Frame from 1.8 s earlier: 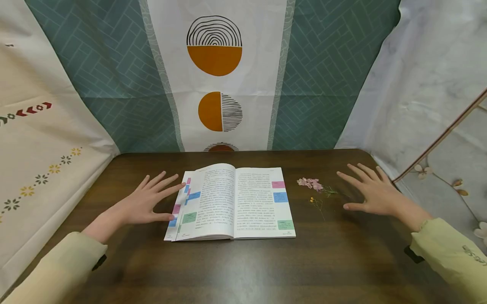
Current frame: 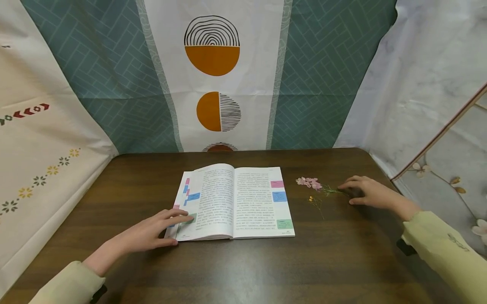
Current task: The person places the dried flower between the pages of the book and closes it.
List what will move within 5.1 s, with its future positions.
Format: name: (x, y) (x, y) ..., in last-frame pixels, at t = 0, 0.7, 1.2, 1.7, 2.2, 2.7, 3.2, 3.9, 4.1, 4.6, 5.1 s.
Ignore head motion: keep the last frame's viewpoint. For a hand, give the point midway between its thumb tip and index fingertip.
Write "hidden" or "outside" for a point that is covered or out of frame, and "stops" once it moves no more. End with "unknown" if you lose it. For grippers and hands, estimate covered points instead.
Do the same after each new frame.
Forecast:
purple dried flower with green stem: (328, 191) (328, 191) (329, 192) (330, 192) (338, 198) (337, 198) (336, 196) (329, 184) (328, 180) (328, 177) (325, 174)
right hand: (342, 197) (342, 195) (343, 192) (345, 189) (343, 187) (343, 188) (342, 188) (342, 186) (342, 184) (341, 181) (341, 178)

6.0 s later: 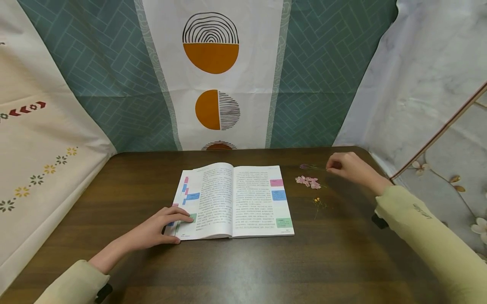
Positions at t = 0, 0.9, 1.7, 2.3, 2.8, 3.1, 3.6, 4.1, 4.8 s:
purple dried flower with green stem: (313, 168) (265, 158) (247, 179) (245, 188) stops
right hand: (326, 171) (279, 161) (262, 180) (262, 188) (263, 190) stops

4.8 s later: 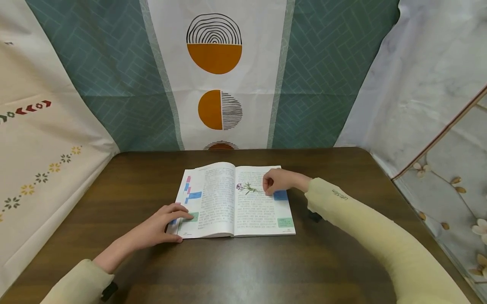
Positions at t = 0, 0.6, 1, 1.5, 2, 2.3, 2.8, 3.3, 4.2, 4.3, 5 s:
right hand: (264, 193) (255, 194) (242, 203) (225, 213) (215, 223) (214, 225) (216, 221) (221, 217) (247, 206) (252, 205) (276, 209)

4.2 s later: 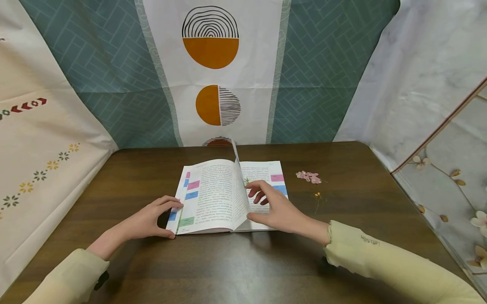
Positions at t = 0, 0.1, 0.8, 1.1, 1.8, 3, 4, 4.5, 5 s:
right hand: (245, 202) (250, 201) (275, 204) (283, 212) (289, 225) (291, 228) (322, 178) (324, 182) (324, 181)

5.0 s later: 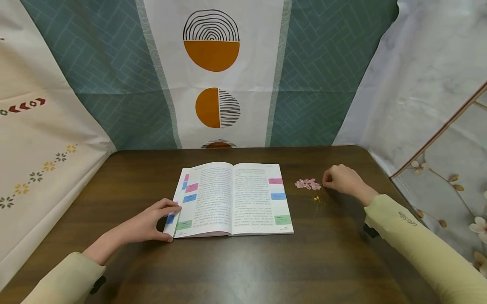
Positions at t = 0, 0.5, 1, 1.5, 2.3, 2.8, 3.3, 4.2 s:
pink dried flower: (307, 184) (307, 179) (306, 178) (303, 171) (274, 161) (254, 165) (246, 176) (247, 179)
right hand: (323, 185) (322, 182) (318, 177) (317, 171) (287, 162) (266, 166) (258, 177) (260, 183)

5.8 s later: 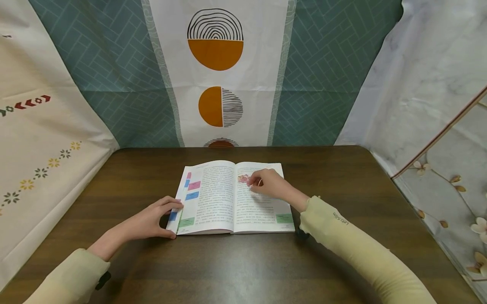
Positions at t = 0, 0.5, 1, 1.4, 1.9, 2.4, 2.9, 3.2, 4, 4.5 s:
right hand: (248, 188) (218, 207) (210, 220) (211, 221) (211, 217) (211, 212) (220, 207) (231, 201) (273, 208) (288, 219)

